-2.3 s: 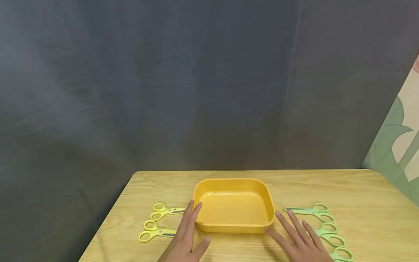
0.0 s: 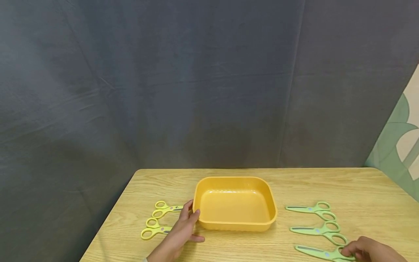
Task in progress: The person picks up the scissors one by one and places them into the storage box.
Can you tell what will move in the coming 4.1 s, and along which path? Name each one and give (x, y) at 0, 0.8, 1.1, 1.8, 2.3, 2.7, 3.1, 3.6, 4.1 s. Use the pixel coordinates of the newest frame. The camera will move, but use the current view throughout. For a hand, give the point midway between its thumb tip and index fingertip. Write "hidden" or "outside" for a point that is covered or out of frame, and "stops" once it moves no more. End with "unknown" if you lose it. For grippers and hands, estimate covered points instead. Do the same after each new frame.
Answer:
light green scissors: hidden hidden (320, 251) (312, 248) (313, 246) (313, 237) (307, 231) (297, 224) (296, 224)

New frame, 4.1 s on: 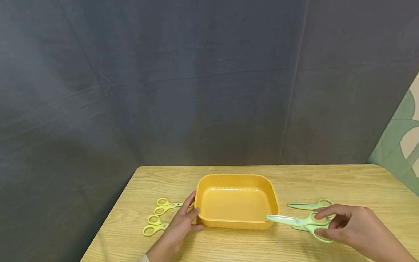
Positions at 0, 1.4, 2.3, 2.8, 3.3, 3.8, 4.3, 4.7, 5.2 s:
light green scissors: (299, 222) (287, 210) (282, 209) (279, 208) (273, 206) (264, 208) (257, 207) (255, 206) (251, 205)
right hand: (321, 225) (307, 217) (302, 216) (298, 215) (291, 212) (281, 214) (274, 213) (271, 212) (267, 210)

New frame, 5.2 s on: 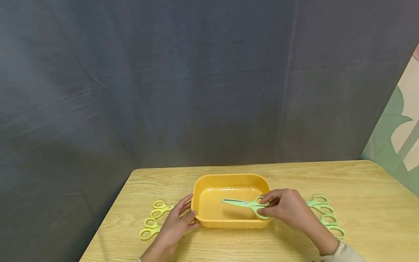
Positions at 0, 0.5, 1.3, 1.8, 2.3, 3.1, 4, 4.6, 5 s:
light green scissors: (248, 205) (245, 203) (240, 200) (241, 202) (242, 204) (240, 208) stops
right hand: (263, 209) (261, 208) (255, 206) (254, 206) (255, 208) (254, 212) stops

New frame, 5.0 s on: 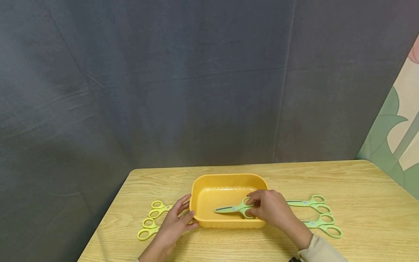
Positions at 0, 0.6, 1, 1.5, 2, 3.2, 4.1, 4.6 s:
right hand: (251, 210) (250, 211) (250, 215) (251, 213) (251, 211) (287, 188) (315, 205) (333, 219)

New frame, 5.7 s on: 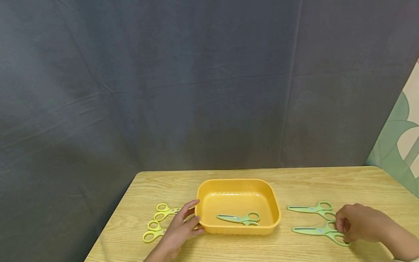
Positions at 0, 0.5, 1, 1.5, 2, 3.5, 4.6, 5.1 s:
light green scissors: (321, 231) (321, 231) (321, 230) (320, 220) (318, 219) (317, 217) (315, 211) (315, 210)
right hand: (347, 236) (344, 234) (343, 232) (340, 220) (334, 219) (333, 219) (333, 215) (334, 212)

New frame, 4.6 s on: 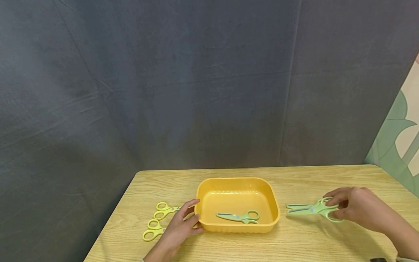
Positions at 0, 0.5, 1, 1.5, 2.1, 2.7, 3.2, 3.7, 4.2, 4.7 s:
light green scissors: (314, 210) (314, 208) (313, 205) (313, 201) (310, 198) (308, 196) (306, 194) (298, 192) (284, 189) (272, 182)
right hand: (332, 213) (333, 210) (332, 207) (332, 204) (330, 201) (327, 199) (324, 199) (313, 198) (300, 193) (288, 187)

